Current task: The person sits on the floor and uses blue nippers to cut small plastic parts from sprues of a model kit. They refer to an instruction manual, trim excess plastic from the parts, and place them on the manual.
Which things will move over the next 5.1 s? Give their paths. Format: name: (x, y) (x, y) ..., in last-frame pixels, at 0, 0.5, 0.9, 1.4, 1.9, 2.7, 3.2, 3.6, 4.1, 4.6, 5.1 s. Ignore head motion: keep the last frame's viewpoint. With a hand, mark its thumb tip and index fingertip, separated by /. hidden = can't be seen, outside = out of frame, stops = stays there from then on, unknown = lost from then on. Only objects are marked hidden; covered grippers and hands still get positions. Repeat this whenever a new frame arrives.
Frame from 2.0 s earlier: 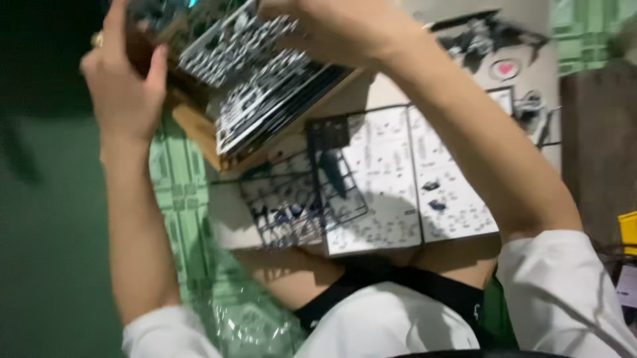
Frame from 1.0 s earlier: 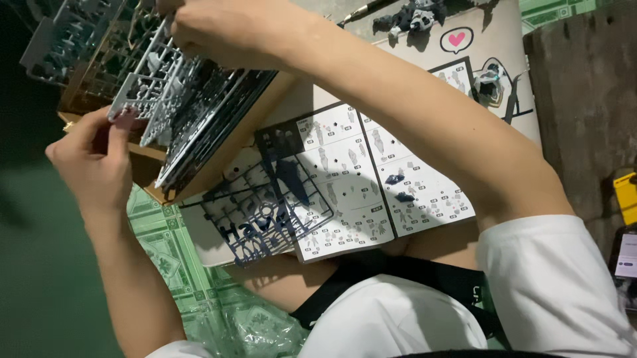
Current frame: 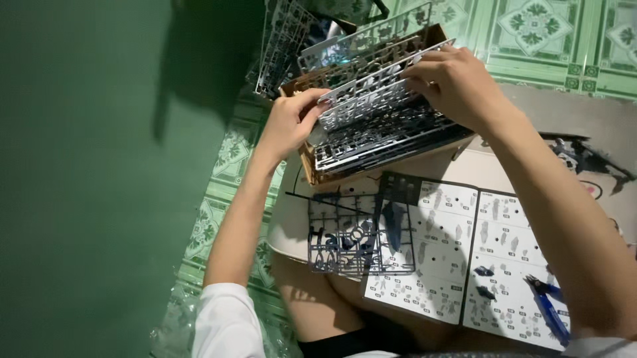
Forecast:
white plastic sprue: (378, 92) (370, 88) (380, 88) (399, 134) (412, 296) (463, 357) (440, 316) (425, 294) (481, 318) (552, 348) outside
white plastic sprue: hidden hidden hidden hidden hidden hidden hidden (406, 259) (388, 231) (400, 245) (400, 245)
blue-handled nippers: (547, 303) (547, 303) (547, 303) (547, 303) (547, 303) (566, 312) (556, 317) (535, 303) (610, 306) outside outside
left hand: (324, 105)/(333, 95) (328, 109)/(331, 87) (328, 101)/(329, 82) (310, 112)/(321, 115) (332, 255)/(351, 270) (355, 285)/(396, 320) (348, 264)/(389, 289) (326, 248)/(371, 256) (355, 214)/(334, 196) (467, 350)/(469, 346) outside
right hand: (406, 82)/(404, 78) (415, 76)/(419, 47) (436, 69)/(454, 8) (526, 89)/(530, 55) (503, 301)/(502, 273) (565, 315)/(577, 293) (530, 316)/(534, 298) (501, 292)/(514, 286) (579, 297)/(580, 278) outside outside/(522, 338)

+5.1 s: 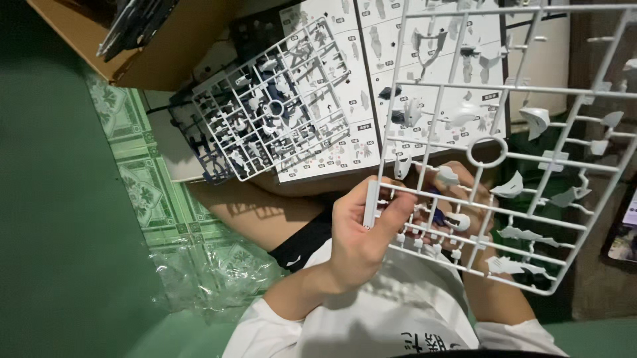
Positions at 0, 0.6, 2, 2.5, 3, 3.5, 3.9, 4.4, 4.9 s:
white plastic sprue: (503, 134) (504, 146) (373, 93) (370, 91) (437, 104) (416, 145) (434, 159) (445, 159) (462, 175)
blue-handled nippers: (441, 213) (439, 205) (459, 228) (473, 241) (571, 215) (532, 247) (495, 282) (504, 266) (636, 264)
left hand: (409, 198)/(407, 202) (410, 212)/(412, 215) (427, 215)/(419, 206) (387, 208)/(393, 206) (419, 244)/(419, 240) (415, 335)/(420, 300) (468, 259)/(459, 256) (432, 280)/(426, 276) (404, 274)/(403, 218)
right hand: (469, 156)/(447, 143) (433, 219)/(436, 188) (422, 221)/(469, 189) (445, 230)/(490, 194) (523, 208)/(522, 204) (483, 214)/(483, 198) (474, 257)/(474, 216) (488, 242)/(487, 219) (576, 238)/(587, 236)

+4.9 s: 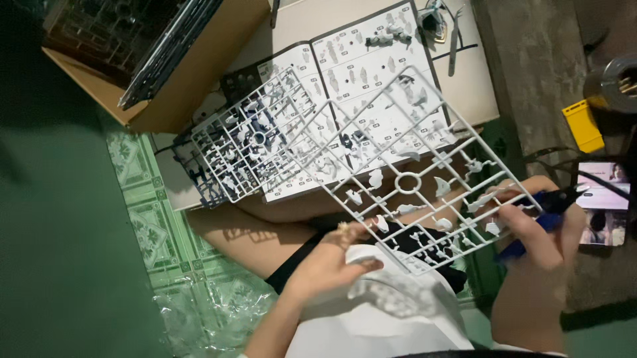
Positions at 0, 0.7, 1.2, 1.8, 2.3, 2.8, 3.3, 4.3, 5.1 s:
white plastic sprue: (410, 171) (393, 136) (381, 112) (380, 119) (382, 118) (384, 119) (391, 121) (369, 116) (345, 125)
blue-handled nippers: (542, 217) (474, 206) (456, 217) (401, 226) (406, 226) (407, 228) (401, 229) (413, 234) (460, 183)
left hand: (381, 270)/(379, 222) (327, 206)/(339, 186) (348, 208)/(357, 191) (360, 204)/(360, 197) (362, 205)/(361, 202) (358, 209)/(360, 203) (358, 211)/(361, 205) (327, 206)/(351, 196) (352, 208)/(360, 200)
right hand: (507, 210)/(514, 207) (465, 188)/(466, 172) (463, 196)/(450, 171) (391, 191)/(374, 195) (405, 202)/(377, 196) (408, 202)/(381, 192) (383, 234)/(372, 207) (401, 227)/(393, 200) (437, 168)/(436, 148)

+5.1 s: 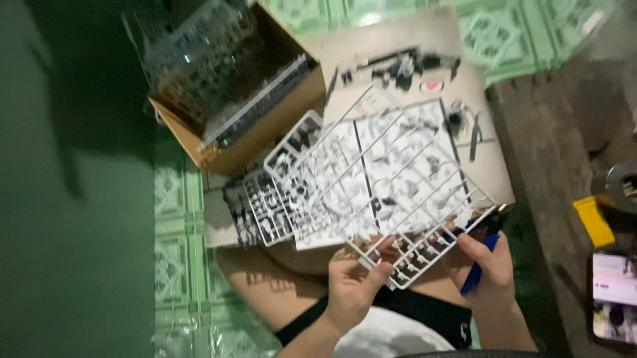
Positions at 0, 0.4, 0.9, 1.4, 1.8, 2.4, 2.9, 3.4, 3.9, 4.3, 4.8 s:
white plastic sprue: (383, 189) (366, 203) (367, 256) (383, 302) (366, 295) (368, 298) (368, 294) (362, 255) (366, 181) (359, 175) (338, 197)
blue-handled nippers: (483, 254) (483, 204) (462, 192) (403, 208) (436, 281) (431, 291) (430, 289) (421, 239) (415, 163) (418, 172) (455, 197)
left hand: (387, 261)/(392, 255) (359, 306)/(388, 242) outside/(362, 357) (379, 284)/(389, 249) (350, 260)/(361, 259) (350, 268)/(359, 264) (354, 262)/(366, 262) (353, 219)/(360, 217) (359, 139)/(366, 141) (353, 130)/(361, 133) (305, 152)/(329, 163)
right hand: (462, 236)/(460, 219) (455, 195)/(444, 189) (427, 198)/(457, 200) (386, 222)/(387, 229) (426, 287)/(436, 270) (423, 302)/(423, 297) (424, 302)/(410, 280) (412, 249)/(395, 227) (406, 171)/(409, 180) (412, 179)/(404, 164) (434, 204)/(425, 193)

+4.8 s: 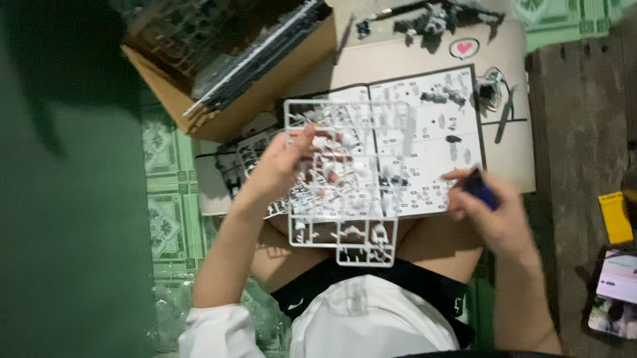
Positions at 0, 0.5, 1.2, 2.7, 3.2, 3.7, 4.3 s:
white plastic sprue: (346, 179) (363, 248) (167, 15) hidden (187, 51) stops
white plastic sprue: (294, 167) (294, 167) (294, 167) (294, 167) (301, 159) (294, 163) (307, 209)
blue-handled nippers: (480, 190) (426, 232) (441, 202) (368, 192) (374, 201) (384, 224) (412, 232)
left hand: (313, 132)/(340, 142) (286, 238)/(291, 200) (129, 33)/(121, 20) unknown
right hand: (455, 196)/(445, 182) (407, 237)/(386, 221) (412, 189)/(404, 169) (363, 203)/(344, 177) (355, 208)/(349, 199) (371, 228)/(362, 218) (393, 238)/(384, 218)

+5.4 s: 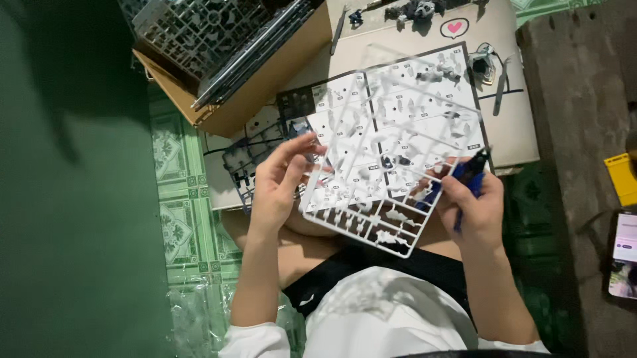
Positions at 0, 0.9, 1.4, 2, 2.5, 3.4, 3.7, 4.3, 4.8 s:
white plastic sprue: (388, 159) (418, 150) (427, 137) (393, 157) (396, 161) (398, 163) (400, 163) (393, 155) (388, 156)
blue-handled nippers: (468, 179) (476, 215) (483, 207) (427, 241) (422, 248) (418, 242) (420, 245) (407, 258) (398, 257)
left hand: (304, 157)/(315, 138) (336, 193)/(340, 180) (364, 222)/(364, 206) (389, 229)/(387, 213) (388, 225)/(391, 211) (392, 225)/(392, 211) (392, 227)/(392, 213) (390, 222)/(388, 206) (388, 220)/(384, 204)
right hand: (447, 178)/(454, 178) (461, 207)/(459, 201) (460, 208)/(468, 216) (423, 206)/(387, 204) (393, 250)/(393, 221) (395, 242)/(385, 227) (389, 244)/(385, 230) (422, 239)/(413, 239) (409, 249)/(394, 235)

